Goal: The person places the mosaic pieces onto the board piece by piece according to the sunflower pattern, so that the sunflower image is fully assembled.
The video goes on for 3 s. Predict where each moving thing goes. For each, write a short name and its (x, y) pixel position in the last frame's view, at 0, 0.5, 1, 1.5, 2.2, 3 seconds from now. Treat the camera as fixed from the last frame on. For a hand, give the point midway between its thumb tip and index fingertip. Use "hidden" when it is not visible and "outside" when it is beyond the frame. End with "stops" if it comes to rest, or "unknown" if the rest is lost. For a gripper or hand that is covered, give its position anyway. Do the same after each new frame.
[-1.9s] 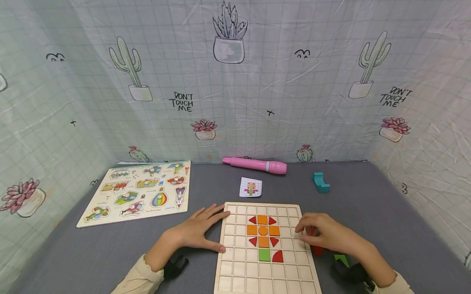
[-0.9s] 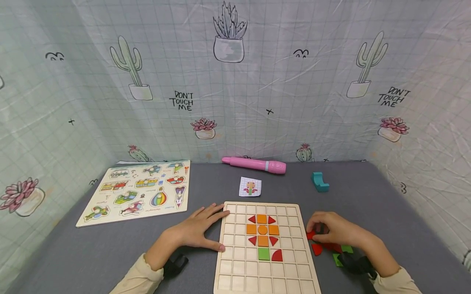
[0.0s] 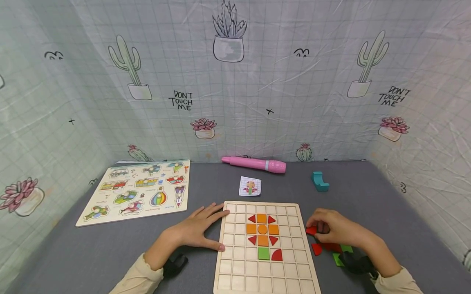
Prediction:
red quarter-circle mosaic piece: (311, 231) (301, 237) (290, 250) (289, 253) (287, 256) (288, 258)
right hand: (309, 235) (299, 240) (288, 254) (284, 256) (283, 257) (306, 229)

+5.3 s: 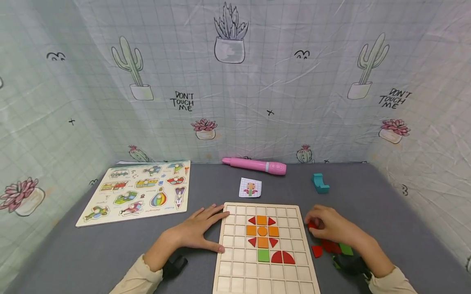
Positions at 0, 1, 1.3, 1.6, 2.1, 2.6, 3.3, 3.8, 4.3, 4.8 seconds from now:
red quarter-circle mosaic piece: (313, 225) (270, 239) (262, 245) (253, 249) (251, 253) stops
right hand: (305, 228) (264, 247) (255, 253) (247, 257) (244, 256) (244, 259) (245, 259) (248, 258) (267, 253) (295, 246)

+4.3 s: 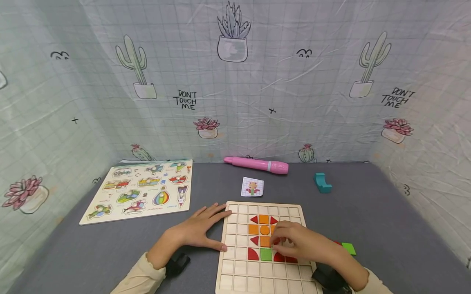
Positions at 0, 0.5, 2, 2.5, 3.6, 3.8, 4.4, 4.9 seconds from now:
red quarter-circle mosaic piece: (320, 249) (320, 249) (316, 238) (310, 231) (267, 243) (259, 246) (252, 252) (253, 250)
right hand: (270, 251) (298, 244) (314, 240) (306, 234) (263, 249) (254, 252) (249, 257) (250, 257)

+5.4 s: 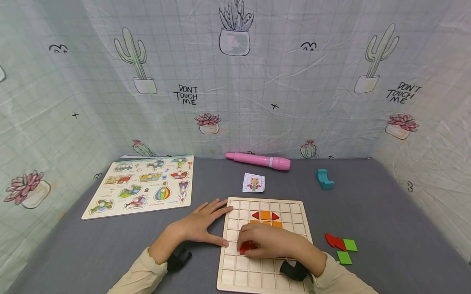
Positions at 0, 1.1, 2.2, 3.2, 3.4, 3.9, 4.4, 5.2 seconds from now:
green square mosaic piece: (350, 245) (350, 245) (350, 245) (350, 245) (350, 245) (350, 245) (349, 245) (327, 238)
red quarter-circle mosaic piece: (330, 239) (330, 239) (330, 239) (330, 239) (330, 239) (330, 239) (330, 239) (315, 229)
red quarter-circle mosaic piece: (339, 243) (339, 243) (339, 243) (339, 243) (339, 243) (339, 243) (339, 243) (318, 241)
right hand: (240, 254) (241, 256) (249, 252) (305, 241) (317, 239) (338, 240) (345, 246) (322, 242)

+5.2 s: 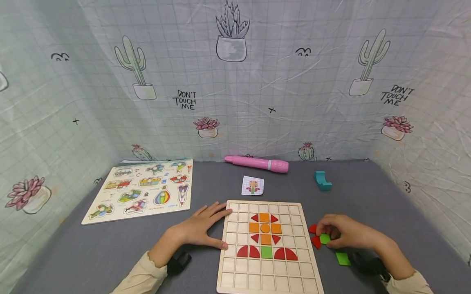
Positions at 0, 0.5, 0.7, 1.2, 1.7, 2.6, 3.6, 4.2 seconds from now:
green square mosaic piece: (325, 238) (319, 239) (311, 240) (289, 250) (272, 266) (267, 266) stops
right hand: (321, 242) (315, 243) (307, 245) (284, 257) (269, 273) (271, 265) (307, 229) (310, 232)

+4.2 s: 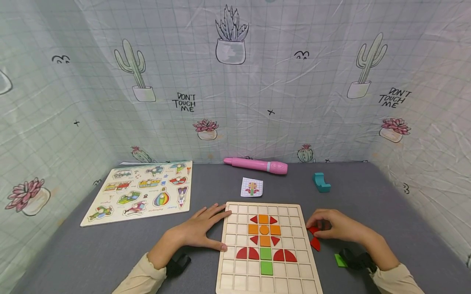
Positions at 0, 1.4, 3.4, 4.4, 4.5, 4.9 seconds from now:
red quarter-circle mosaic piece: (313, 231) (313, 230) (280, 268) stops
right hand: (309, 233) (310, 234) (276, 275) (290, 256) (293, 254) (307, 247)

